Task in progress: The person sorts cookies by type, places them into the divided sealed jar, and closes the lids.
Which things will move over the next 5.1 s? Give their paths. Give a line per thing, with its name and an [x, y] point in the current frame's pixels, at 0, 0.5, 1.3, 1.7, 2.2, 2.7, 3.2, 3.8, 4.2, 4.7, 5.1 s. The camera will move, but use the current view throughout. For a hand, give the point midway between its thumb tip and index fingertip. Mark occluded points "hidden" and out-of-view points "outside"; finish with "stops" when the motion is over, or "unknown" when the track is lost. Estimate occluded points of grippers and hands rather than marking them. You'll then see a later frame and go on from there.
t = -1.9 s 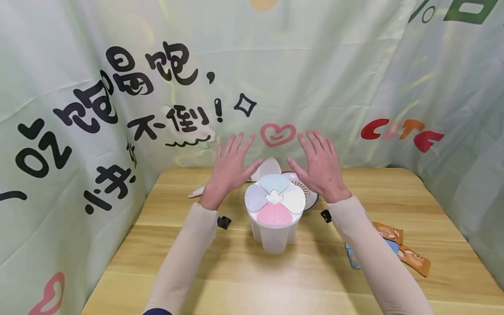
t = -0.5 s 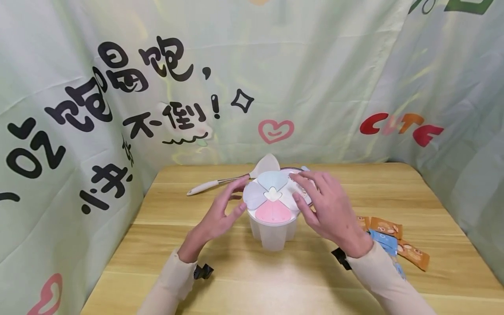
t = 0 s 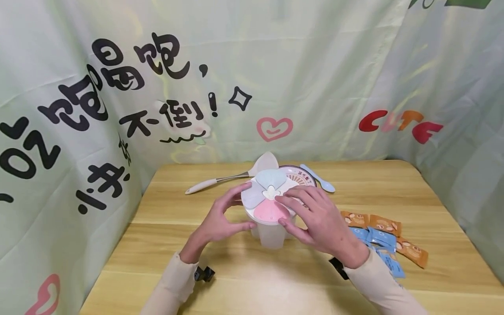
pink petal-shaped jar lid: [271, 211] [271, 211] [271, 202] [269, 192] [271, 188] stops
orange cookie packet: [354, 220] [354, 220] [354, 220] [354, 220] [354, 220] [354, 220] [354, 220] [354, 220] [348, 213] stops
right hand: [282, 211] [283, 218] [283, 205] [285, 190] [286, 186] [302, 182] [332, 192] [347, 206] [351, 213] stops

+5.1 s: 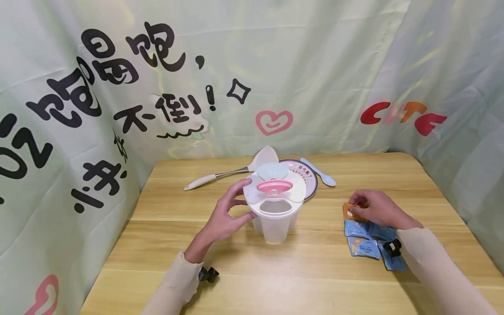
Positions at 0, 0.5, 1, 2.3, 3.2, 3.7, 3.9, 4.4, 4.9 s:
orange cookie packet: [354, 212] [351, 202] [342, 185] [310, 174] [278, 190] [276, 193] [273, 195] hidden hidden
right hand: [354, 210] [352, 200] [349, 187] [323, 191] [293, 202] [291, 205] [293, 206] [302, 204] [329, 201]

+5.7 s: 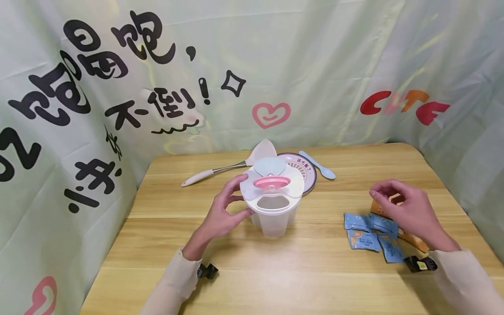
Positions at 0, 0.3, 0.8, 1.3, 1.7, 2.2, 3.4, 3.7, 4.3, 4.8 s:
orange cookie packet: [383, 209] [383, 209] [383, 209] [383, 209] [386, 214] [385, 214] [370, 190] [356, 190] [323, 198] [295, 202]
right hand: [377, 194] [383, 197] [384, 202] [385, 203] [387, 206] [387, 211] [379, 181] [370, 181] [348, 183] [326, 189]

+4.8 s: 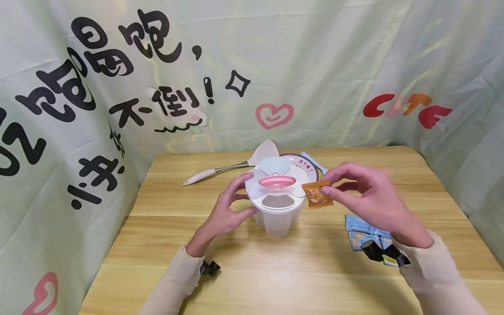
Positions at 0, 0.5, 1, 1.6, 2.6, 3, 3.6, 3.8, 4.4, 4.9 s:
orange cookie packet: [318, 194] [296, 192] [279, 196] hidden hidden hidden hidden hidden hidden hidden
right hand: [330, 190] [312, 192] [293, 197] [295, 203] [339, 201] [368, 200] [392, 208] [400, 214] [409, 226] [411, 231]

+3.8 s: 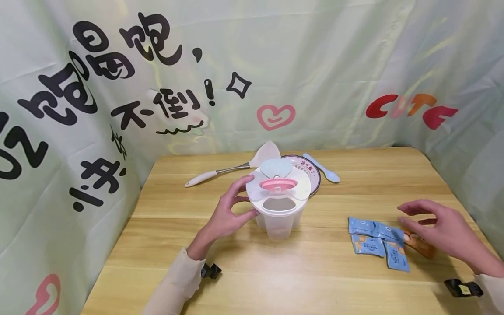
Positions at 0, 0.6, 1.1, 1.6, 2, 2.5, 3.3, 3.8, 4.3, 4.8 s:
orange cookie packet: [420, 244] [420, 244] [421, 241] [418, 237] [414, 225] [393, 206] [359, 191] [341, 190] [323, 190] [302, 191]
right hand: [404, 216] [413, 229] [416, 234] [415, 230] [418, 218] [397, 201] [369, 188] [355, 188] [340, 189] [321, 191]

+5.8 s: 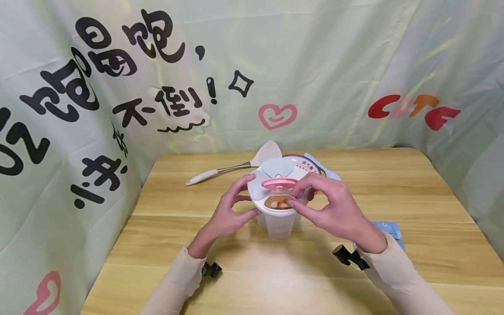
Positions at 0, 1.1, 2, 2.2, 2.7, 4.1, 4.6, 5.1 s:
pink petal-shaped jar lid: [280, 184] [280, 184] [279, 187] [280, 191] [279, 198] stops
right hand: [296, 202] [311, 198] [301, 189] [302, 196] [302, 206] [289, 209] [294, 204] [309, 192]

